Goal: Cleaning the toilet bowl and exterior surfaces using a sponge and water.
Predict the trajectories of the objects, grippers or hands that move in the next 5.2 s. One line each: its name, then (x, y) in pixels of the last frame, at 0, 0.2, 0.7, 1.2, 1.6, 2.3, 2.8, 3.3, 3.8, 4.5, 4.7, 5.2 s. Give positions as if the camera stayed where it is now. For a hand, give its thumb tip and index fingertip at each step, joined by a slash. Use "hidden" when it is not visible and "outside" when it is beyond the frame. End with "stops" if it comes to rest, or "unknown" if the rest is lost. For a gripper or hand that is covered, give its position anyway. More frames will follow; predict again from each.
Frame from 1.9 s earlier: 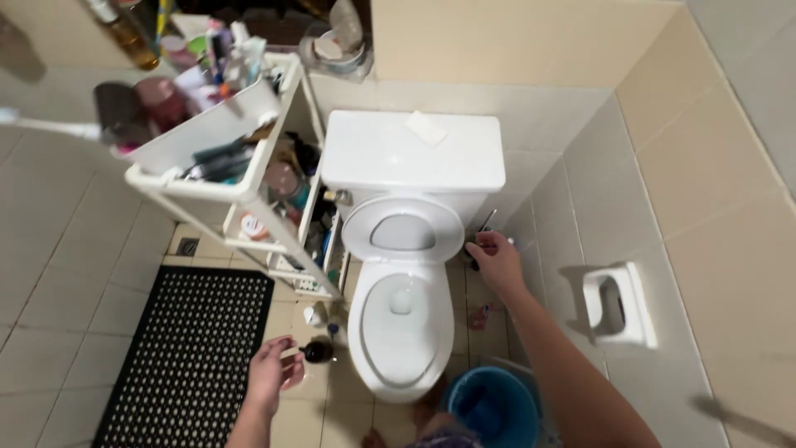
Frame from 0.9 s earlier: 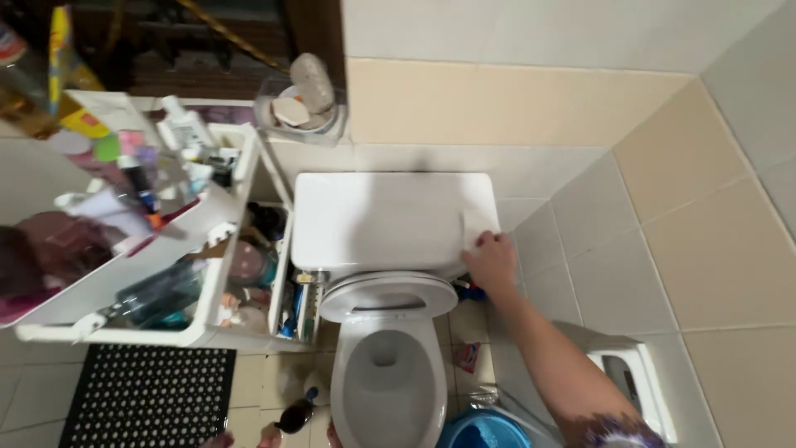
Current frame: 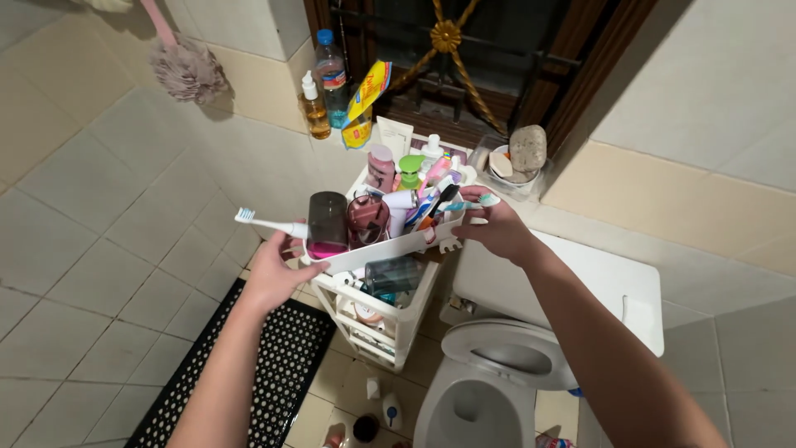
white toothbrush caddy with cups and brushes: (379, 236) (374, 230) (381, 215) (531, 198) (623, 257) (595, 256) (577, 249) stops
translucent gray-teal cup: (392, 274) (392, 274) (392, 274) (392, 274) (392, 274) (392, 274) (384, 267) (443, 240) (486, 230) (499, 234) stops
white tiered toiletry rack: (386, 292) (386, 292) (386, 292) (386, 292) (386, 292) (386, 292) (386, 292) (386, 292) (386, 292) (386, 292) (386, 292) (367, 262)
left hand: (325, 264)/(305, 222) (322, 260)/(310, 230) (318, 239)/(307, 208) (450, 206)/(438, 171) (555, 250)/(544, 221) (534, 253)/(522, 226) (429, 279)/(417, 250) (461, 270)/(446, 218) (488, 242)/(499, 223) (423, 300)/(424, 283) (293, 263)/(273, 242) (292, 264)/(280, 258)
right hand: (457, 231)/(456, 195) (447, 228)/(443, 190) (456, 213)/(459, 172) (617, 220)/(623, 179) (682, 288)/(690, 262) (643, 287)/(653, 270) (632, 323)/(651, 310) (627, 345)/(636, 327) (642, 392)/(645, 373) (536, 372)/(528, 347) (452, 351)/(448, 329) (390, 303)/(390, 302)

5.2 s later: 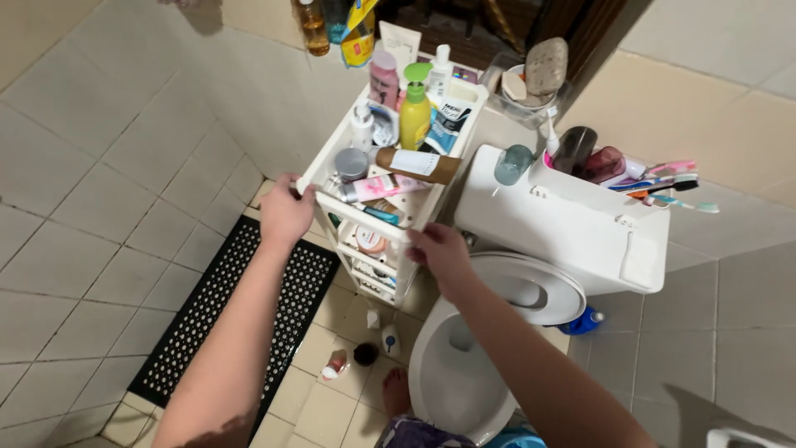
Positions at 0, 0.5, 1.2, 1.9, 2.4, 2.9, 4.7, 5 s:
white tiered toiletry rack: (388, 193) (407, 196) (443, 313) stops
left hand: (314, 187)/(301, 181) (342, 202)/(327, 201) (302, 362)/(295, 353) outside outside outside outside outside
right hand: (412, 232)/(411, 232) (452, 231)/(447, 230) (495, 359)/(487, 355) outside outside outside unknown

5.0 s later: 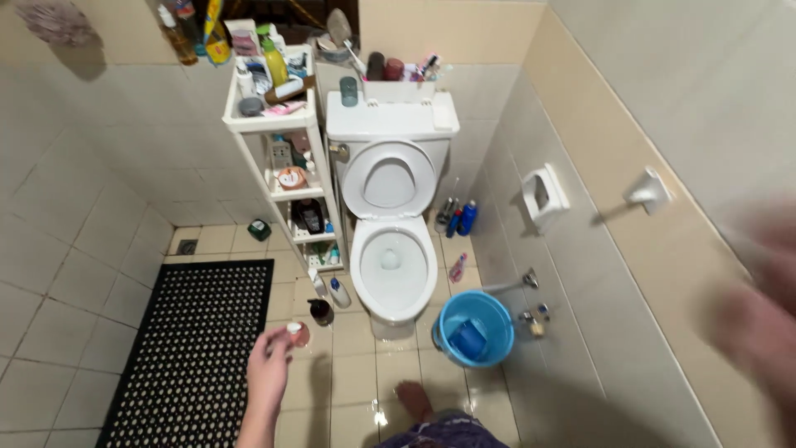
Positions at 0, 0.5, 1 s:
left hand: (285, 337)/(285, 328) (327, 315)/(294, 276) (302, 338)/(285, 311)
right hand: (621, 190)/(641, 132) (522, 302)/(540, 256) (596, 321)/(616, 284)

